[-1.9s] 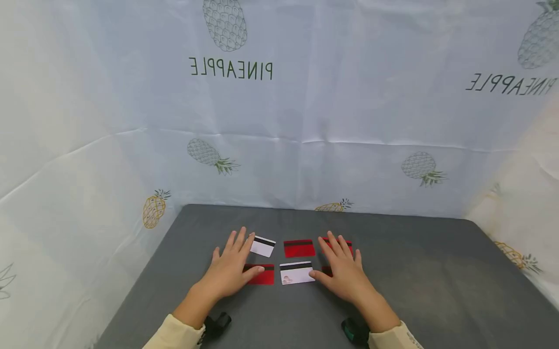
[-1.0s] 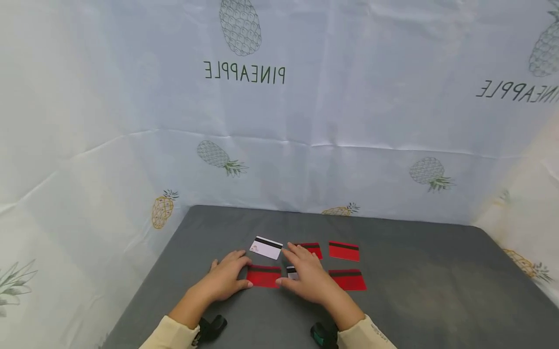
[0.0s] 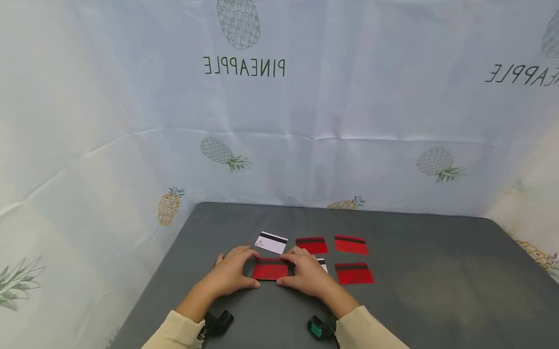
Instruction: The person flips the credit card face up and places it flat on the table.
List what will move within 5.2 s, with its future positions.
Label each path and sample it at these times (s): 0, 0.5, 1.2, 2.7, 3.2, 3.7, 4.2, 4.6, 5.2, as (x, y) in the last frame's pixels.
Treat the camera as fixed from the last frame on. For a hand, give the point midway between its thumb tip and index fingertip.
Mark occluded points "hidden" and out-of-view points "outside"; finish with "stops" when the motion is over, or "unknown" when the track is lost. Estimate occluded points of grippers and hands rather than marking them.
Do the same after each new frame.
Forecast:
red VIP card: (271, 269) (273, 269) (274, 266) (266, 266) (265, 267) (266, 272) (258, 271) stops
white floral card: (322, 266) (322, 266) (322, 266) (322, 266) (322, 266) (322, 266) (322, 266) (322, 266) (304, 280)
right hand: (277, 272) (275, 273) (267, 269) (263, 268) (276, 269) (278, 275) (283, 274) (310, 276) (319, 278)

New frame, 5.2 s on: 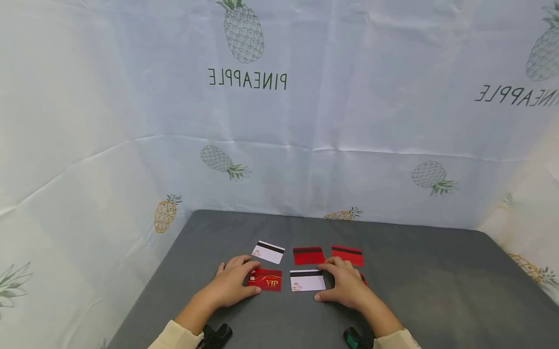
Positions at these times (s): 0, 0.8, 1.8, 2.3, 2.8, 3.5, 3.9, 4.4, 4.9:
white floral card: (307, 280) (308, 282) (308, 278) (315, 277) (317, 272) (309, 274) (306, 273) (308, 273) (311, 273)
left hand: (260, 281) (297, 285) (296, 282) (307, 281) (308, 278) (309, 280) (306, 281) stops
right hand: (316, 286) (316, 290) (316, 283) (308, 281) (311, 277) (306, 280) (303, 279) (307, 278) (316, 281)

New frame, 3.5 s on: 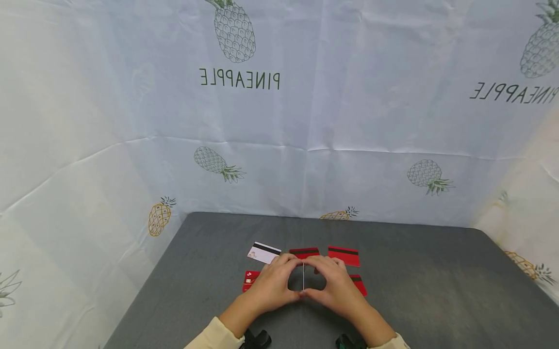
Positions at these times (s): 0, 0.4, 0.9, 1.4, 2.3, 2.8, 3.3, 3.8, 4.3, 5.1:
white floral card: (304, 277) (300, 276) (302, 277) (306, 276) (305, 285) (305, 286) (306, 286) (313, 291) stops
red VIP card: (358, 283) (358, 283) (358, 283) (358, 283) (358, 283) (358, 283) (358, 283) (358, 283) (358, 283) (354, 300)
left hand: (305, 282) (303, 283) (302, 283) (300, 281) (295, 288) (295, 289) (295, 289) (295, 290) (294, 290) (325, 289)
right hand: (301, 282) (299, 282) (303, 280) (312, 283) (313, 290) unknown

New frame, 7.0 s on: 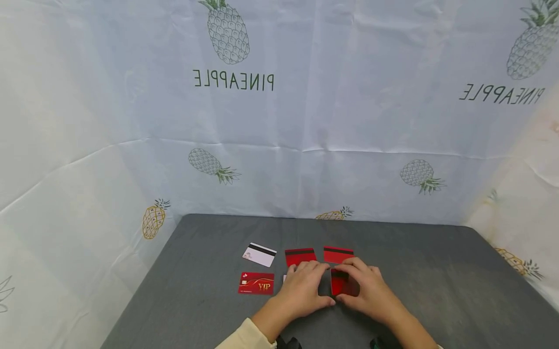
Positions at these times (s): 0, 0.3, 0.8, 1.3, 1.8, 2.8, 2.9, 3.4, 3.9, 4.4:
left hand: (333, 288) (332, 287) (334, 292) (333, 293) (329, 286) (325, 293) (325, 293) (325, 293) (267, 252) (256, 255)

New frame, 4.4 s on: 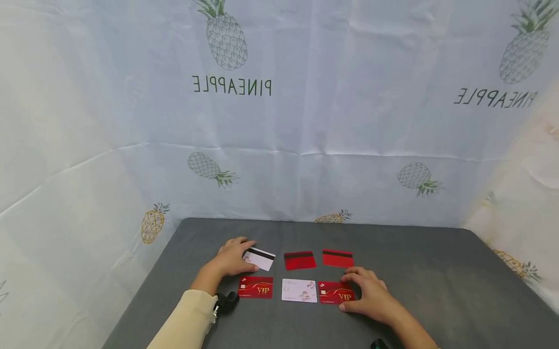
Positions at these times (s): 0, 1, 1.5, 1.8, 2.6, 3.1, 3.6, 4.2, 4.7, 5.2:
right hand: (341, 298) (341, 299) (286, 265) (267, 264) (267, 263) (263, 261) (263, 257) (258, 260) (263, 256) (267, 261)

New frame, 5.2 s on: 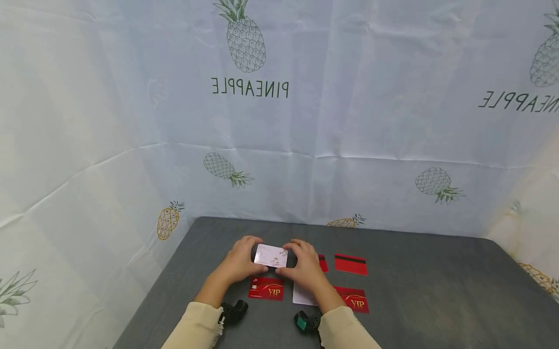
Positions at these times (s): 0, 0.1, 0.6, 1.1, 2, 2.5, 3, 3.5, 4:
red card with black stripe: (323, 263) (323, 263) (323, 263) (323, 263) (323, 263) (323, 263) (311, 265) (314, 265) (309, 262)
left hand: (264, 259) (262, 259) (262, 263) (261, 267) (260, 267) (260, 267) (265, 264) (299, 267) (299, 270)
right hand: (279, 262) (279, 263) (280, 265) (281, 267) (288, 265) (318, 269) stops

